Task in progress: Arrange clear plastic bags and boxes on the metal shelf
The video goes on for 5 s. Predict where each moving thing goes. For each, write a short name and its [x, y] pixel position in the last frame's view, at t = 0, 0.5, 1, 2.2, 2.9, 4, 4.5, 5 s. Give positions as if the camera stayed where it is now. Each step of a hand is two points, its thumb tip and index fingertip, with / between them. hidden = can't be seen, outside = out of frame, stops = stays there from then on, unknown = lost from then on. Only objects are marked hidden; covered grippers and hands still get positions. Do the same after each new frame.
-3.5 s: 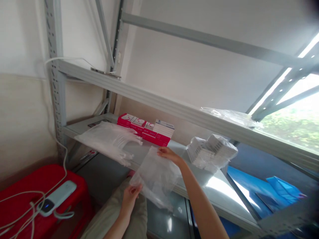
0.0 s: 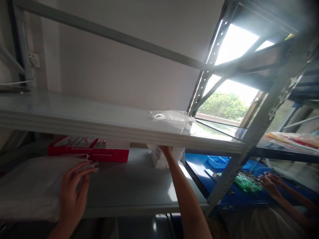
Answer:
clear plastic bag: hidden [119, 183] [122, 189] [115, 191] [116, 193] [112, 198] stops
white and blue box: hidden [120, 183] [120, 184] [121, 182] [122, 179] [120, 180] [120, 182] [110, 181]
left hand: [87, 178]/[95, 170] [124, 169]/[125, 169] [98, 168]/[94, 161] [99, 178]/[102, 174] [108, 172]/[110, 176] [108, 182]/[108, 169] [108, 187]/[107, 169] [110, 191]/[108, 169]

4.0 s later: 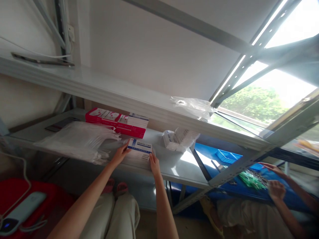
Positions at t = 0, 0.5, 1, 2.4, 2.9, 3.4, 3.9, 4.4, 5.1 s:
clear plastic bag: [137, 157] [137, 157] [137, 157] [137, 157] [137, 157] [137, 157] [135, 147] [123, 156] [128, 161]
white and blue box: [139, 149] [139, 150] [131, 148] hidden hidden [119, 116] stops
left hand: [131, 148]/[130, 139] [131, 151]/[129, 139] [132, 155]/[130, 140] [99, 114]/[99, 108] [109, 118]/[110, 118] [109, 116]/[109, 112] [108, 135]/[112, 129] [131, 149]/[134, 143] [132, 149]/[131, 149]
right hand: [151, 154]/[148, 149] [150, 154]/[152, 145] [135, 155]/[133, 139] unknown

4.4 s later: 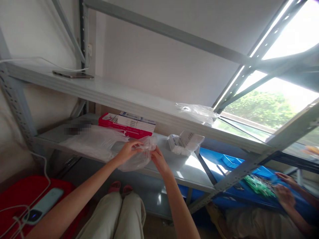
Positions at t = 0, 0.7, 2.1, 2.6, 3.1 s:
clear plastic bag: [139, 154] [143, 158] [145, 146] [147, 153] [144, 155]
right hand: [150, 151]/[148, 144] [156, 149]/[154, 150] [147, 159]/[148, 154] [152, 154]/[152, 152] [154, 162]/[152, 157]

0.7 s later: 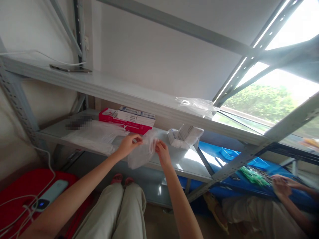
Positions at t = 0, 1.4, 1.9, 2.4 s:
clear plastic bag: [143, 150] [145, 140] [147, 146] [144, 148]
right hand: [156, 142]/[154, 143] [147, 152]/[148, 147] [152, 147]/[152, 145] [154, 155]/[152, 150]

